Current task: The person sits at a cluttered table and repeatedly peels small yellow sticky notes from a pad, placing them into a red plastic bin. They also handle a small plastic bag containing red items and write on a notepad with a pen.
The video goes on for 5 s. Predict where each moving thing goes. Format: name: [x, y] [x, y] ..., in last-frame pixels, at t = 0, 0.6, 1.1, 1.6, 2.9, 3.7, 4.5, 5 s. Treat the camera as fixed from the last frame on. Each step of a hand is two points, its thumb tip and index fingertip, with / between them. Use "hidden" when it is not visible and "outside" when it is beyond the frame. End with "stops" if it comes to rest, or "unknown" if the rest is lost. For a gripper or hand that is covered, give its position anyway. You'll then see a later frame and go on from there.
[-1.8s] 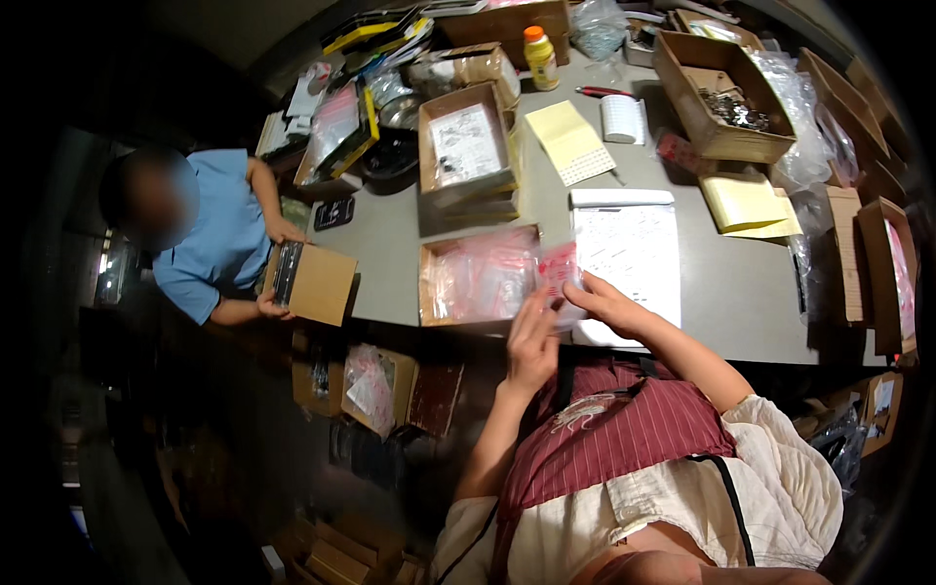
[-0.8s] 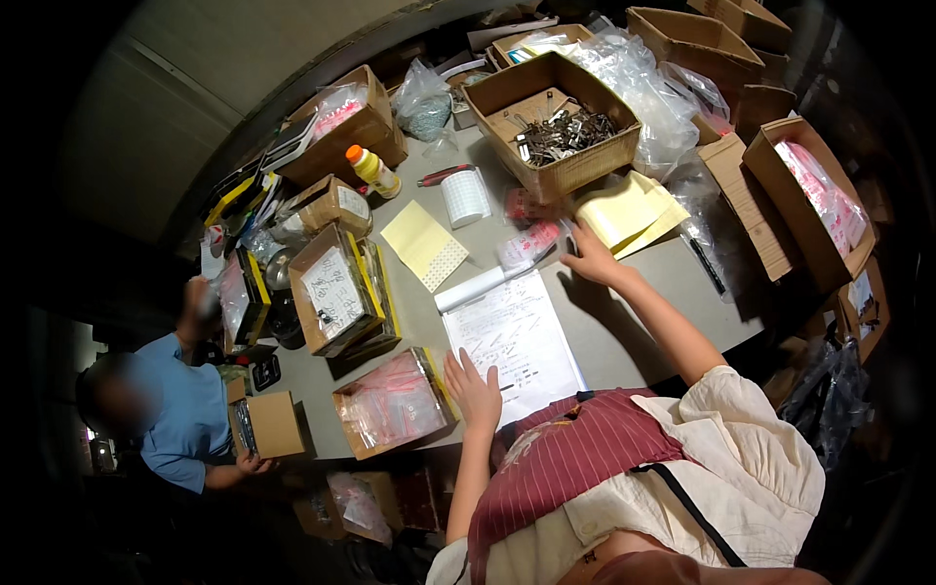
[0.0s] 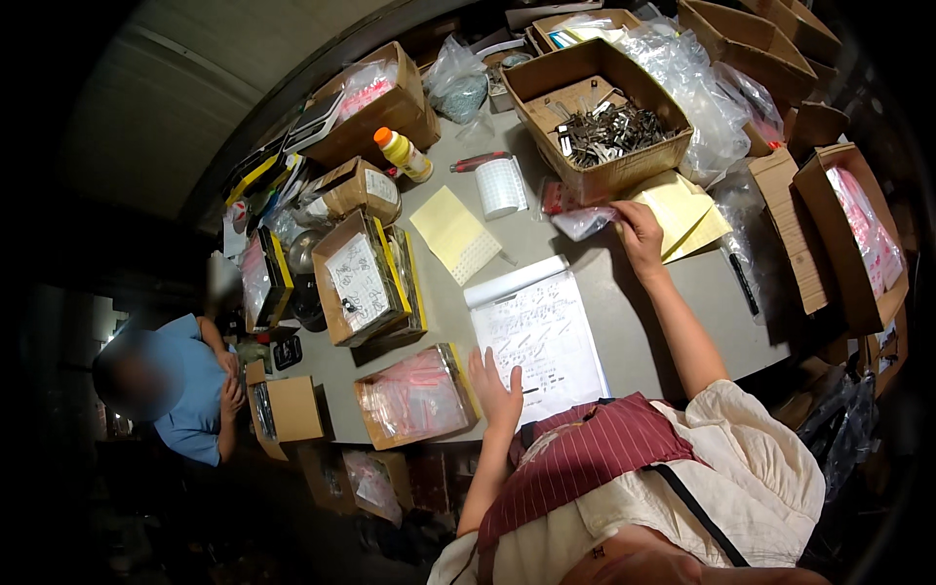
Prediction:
bundle of small red-and-clear plastic bags: [584, 221] [602, 214] [602, 214] [602, 214] hidden hidden hidden hidden
yellow sticker sheet: [455, 234] [455, 234] [445, 225] [440, 234] [406, 550] outside [312, 584] [249, 527]
curled white label roll: [500, 187] [501, 185] [529, 187] [529, 187] hidden hidden hidden hidden
left hand: [513, 370]/[488, 349] [499, 218]/[480, 199] [491, 237]/[450, 220] [440, 257]/[442, 247] [443, 549]/[439, 535] outside outside/[325, 578] [259, 529]/[261, 526]
right hand: [624, 220]/[616, 205] [623, 225]/[631, 213] [628, 225]/[634, 209] [625, 247]/[627, 219] [406, 509]/[403, 502] outside/[389, 582] [317, 579]/[322, 574] [249, 520]/[257, 517]

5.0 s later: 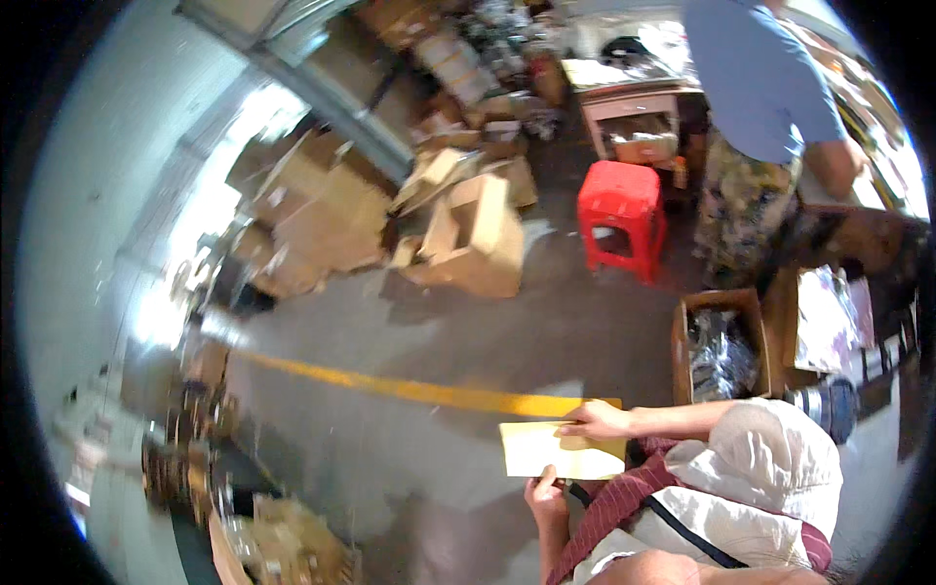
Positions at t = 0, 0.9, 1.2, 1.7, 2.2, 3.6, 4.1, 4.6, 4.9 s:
yellow sticker sheet: [562, 450] [592, 255] [597, 210] [607, 277] [589, 253] [616, 213] stops
left hand: [549, 466]/[549, 461] [541, 224]/[544, 218] [600, 172]/[605, 164] [658, 150]/[660, 149] [630, 150]/[629, 152] [633, 150]/[635, 139] [647, 144]/[647, 141] [651, 141]/[650, 139] [649, 136]/[649, 136]
right hand: [558, 432]/[567, 430] [597, 250]/[603, 254] [609, 216]/[613, 216] [599, 274]/[594, 282] [590, 252]/[591, 260] [607, 223]/[617, 210] stops

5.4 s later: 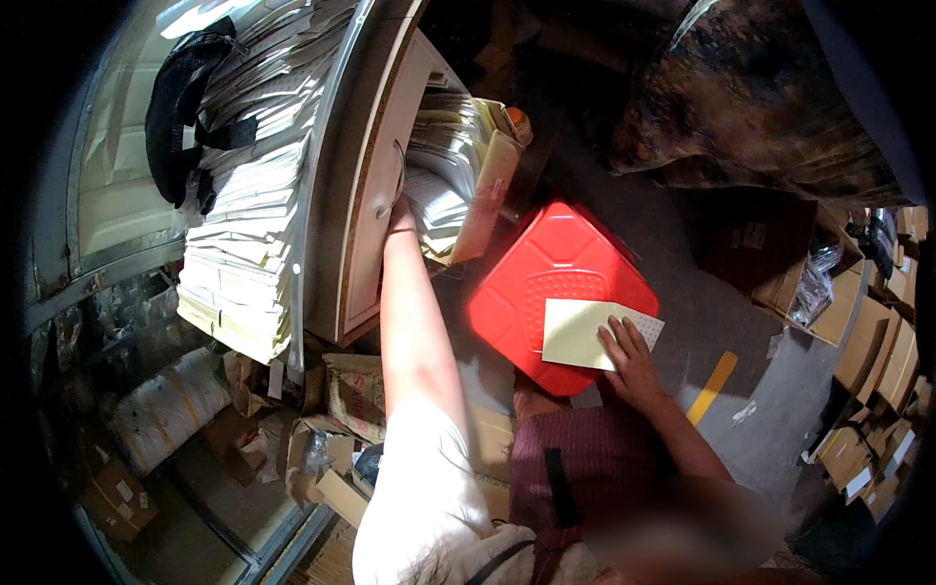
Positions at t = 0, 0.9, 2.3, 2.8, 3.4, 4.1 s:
yellow sticker sheet: [598, 335] [675, 286] [610, 307] [616, 307] [613, 307] [599, 310]
stack of white sticker sheets: hidden [513, 267] [538, 293] stops
left hand: [385, 169]/[381, 165] [491, 298]/[485, 276] [573, 338]/[569, 319] [552, 333]/[546, 318] [563, 316]/[557, 318] [543, 303]/[538, 294]
right hand: [608, 372]/[603, 330] [686, 318]/[677, 306] [592, 348]/[583, 316] [571, 308]/[566, 310] [584, 303]/[576, 306] [585, 305]/[579, 309]

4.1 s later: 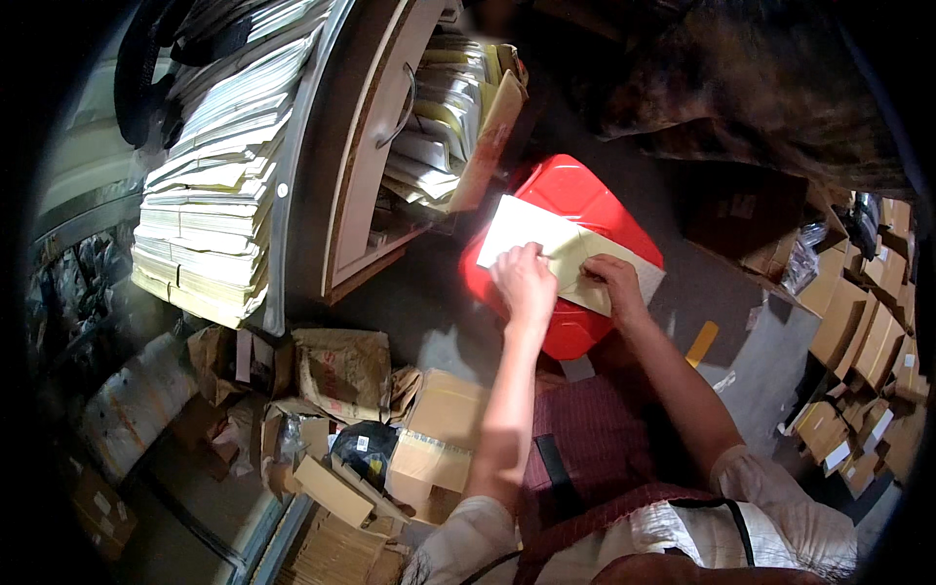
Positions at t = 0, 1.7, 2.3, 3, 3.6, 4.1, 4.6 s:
yellow sticker sheet: [603, 268] [534, 201] [522, 185] [488, 199] [492, 209] [522, 227] [542, 240]
stack of white sticker sheets: [535, 246] [530, 206] [518, 199] [485, 213] [487, 220] [513, 242] [535, 258]
left hand: [544, 259]/[538, 250] [424, 167]/[415, 160] [418, 162]/[405, 144] [438, 176]/[442, 167] [433, 158]/[424, 150] [407, 178]/[407, 153] [417, 158]/[431, 110]
right hand: [588, 262]/[580, 267] [566, 240]/[529, 192] [552, 223]/[538, 174] [487, 251]/[478, 164] [502, 264]/[514, 177] [535, 285]/[546, 196] [555, 285]/[562, 212]

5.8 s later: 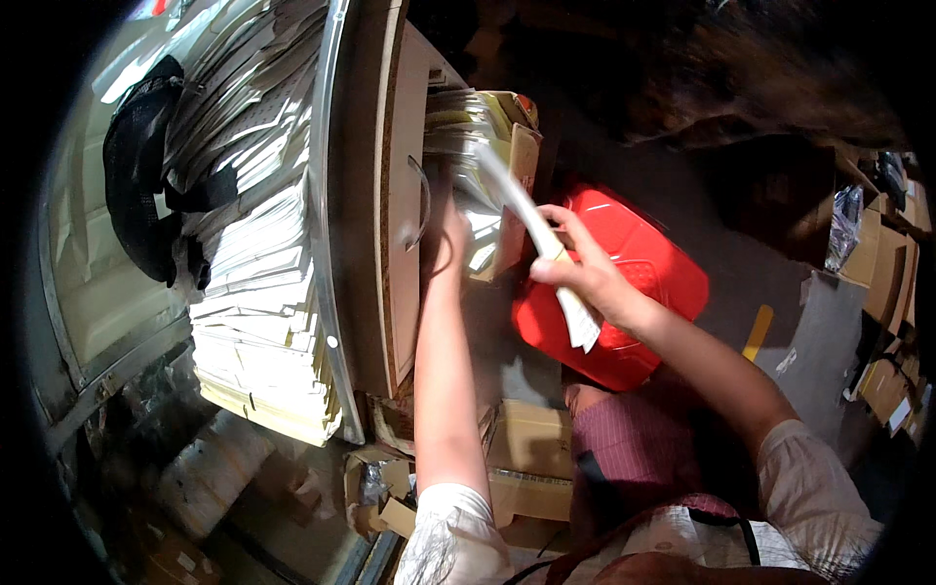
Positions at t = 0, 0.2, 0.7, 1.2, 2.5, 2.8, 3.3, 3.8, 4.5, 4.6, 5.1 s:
yellow sticker sheet: [541, 234] [511, 257] [514, 261] [609, 215] [507, 238] [498, 216] [487, 244] [483, 255] [475, 223] [473, 221] hidden
stack of white sticker sheets: [538, 241] [503, 272] [508, 275] [606, 234] [504, 252] [497, 227] [490, 265] [484, 272] [475, 230] [473, 228] hidden
left hand: [458, 198]/[448, 163] [480, 227]/[470, 219] [463, 215]/[448, 199] [444, 233]/[431, 203] [482, 209]/[473, 193] [478, 217]/[465, 194] [471, 202]/[469, 193] [467, 209]/[460, 197] [461, 213]/[448, 198] [459, 214]/[446, 199] [490, 259]/[465, 233]
right hand: [537, 268]/[534, 214] [520, 308]/[535, 225] [522, 313]/[530, 226] [634, 251]/[599, 217] [524, 272]/[479, 221] [447, 235]/[441, 179] [450, 263]/[448, 187] [461, 284]/[453, 222] [426, 211]/[437, 202] [425, 199]/[434, 191] [593, 298]/[579, 281]

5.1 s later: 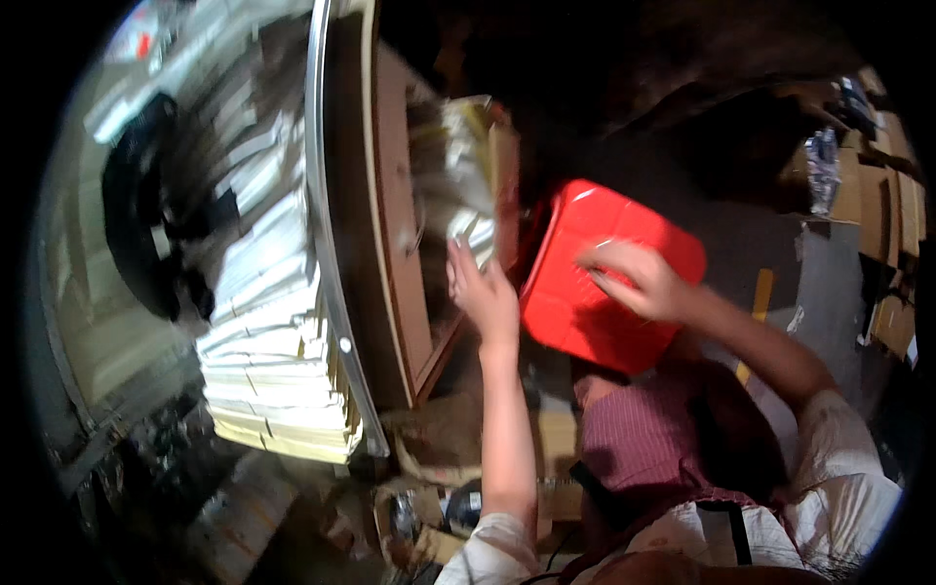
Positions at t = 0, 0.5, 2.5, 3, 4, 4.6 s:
left hand: [491, 260]/[463, 238] [668, 398]/[666, 381] [848, 110]/[841, 114] unknown
right hand: [599, 280]/[583, 265] [757, 439]/[753, 428] unknown

